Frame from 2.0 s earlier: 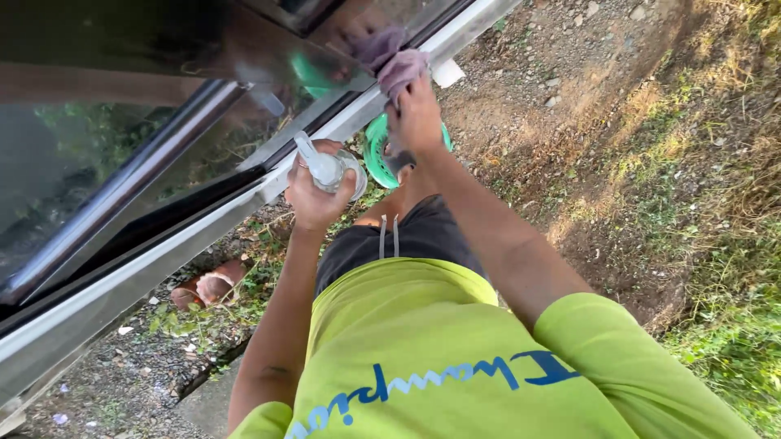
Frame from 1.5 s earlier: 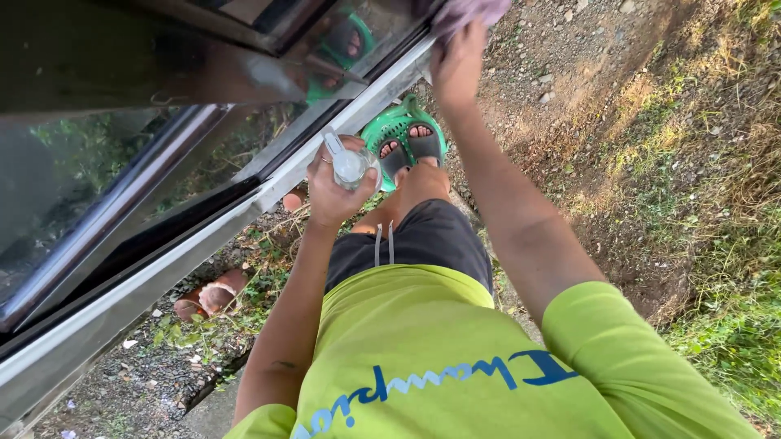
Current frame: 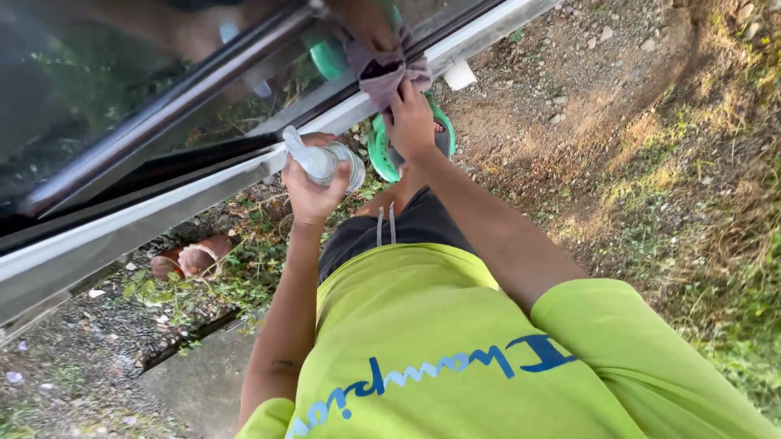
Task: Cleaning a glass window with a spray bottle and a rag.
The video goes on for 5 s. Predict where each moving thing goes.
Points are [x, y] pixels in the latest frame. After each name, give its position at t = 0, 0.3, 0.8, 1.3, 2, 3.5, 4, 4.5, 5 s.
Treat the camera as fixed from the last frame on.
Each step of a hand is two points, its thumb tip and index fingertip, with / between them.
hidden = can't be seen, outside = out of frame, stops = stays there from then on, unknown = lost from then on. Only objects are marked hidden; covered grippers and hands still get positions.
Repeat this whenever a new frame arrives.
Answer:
clear spray bottle: [325, 165] [321, 166] [331, 164] [349, 156] [347, 165] [378, 163] stops
purple rag: [390, 77] [388, 80] [367, 95] [398, 71] [438, 25] outside outside [424, 98] [487, 63]
left hand: [347, 165]/[325, 146] [344, 165]/[322, 148] [352, 161]/[332, 143] [368, 162]/[352, 140] [370, 169]/[354, 145] [403, 171]/[393, 142] stops
right hand: [385, 115]/[390, 88] [384, 114]/[386, 93] [393, 110]/[387, 91] [401, 73]/[410, 60] outside outside outside [449, 78]/[458, 67] [514, 53]/[510, 40]

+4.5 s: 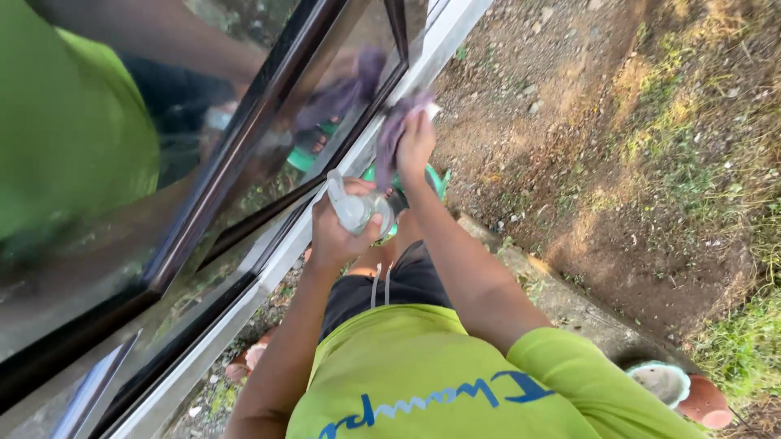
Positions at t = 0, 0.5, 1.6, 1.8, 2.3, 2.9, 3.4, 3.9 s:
clear spray bottle: [356, 211] [356, 214] [333, 240] [334, 237] [329, 242] [326, 242] [327, 241] [334, 235]
purple rag: [397, 132] [440, 84] [391, 56] [347, 118] [312, 150] [309, 178] [325, 185] [340, 179]
left hand: [381, 220]/[363, 196] [381, 218]/[362, 195] [355, 233]/[332, 220] [357, 230]/[338, 218] [349, 235]/[327, 221] [346, 234]/[326, 223] [347, 234]/[326, 224] [351, 228]/[334, 220]
right hand: [413, 106]/[419, 93] [461, 68]/[455, 57] [360, 97]/[354, 88] [342, 151]/[342, 129] [330, 161]/[329, 136] [311, 184]/[318, 178] [328, 177]/[336, 162] [347, 181]/[351, 171]

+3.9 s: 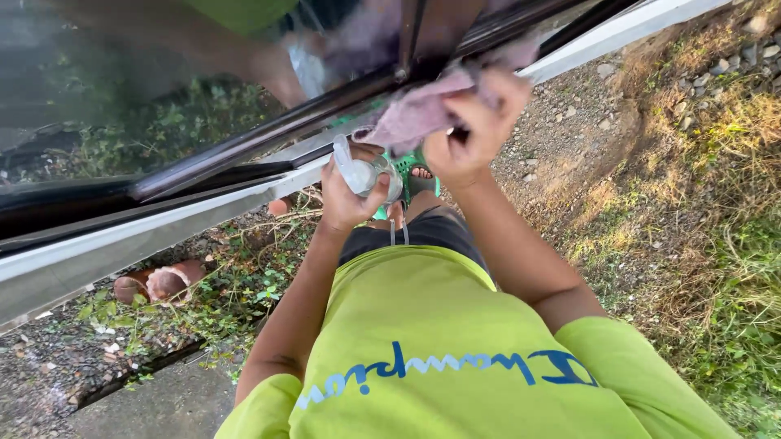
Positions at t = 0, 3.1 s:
right hand: [424, 117]/[438, 105] [476, 107]/[459, 94]

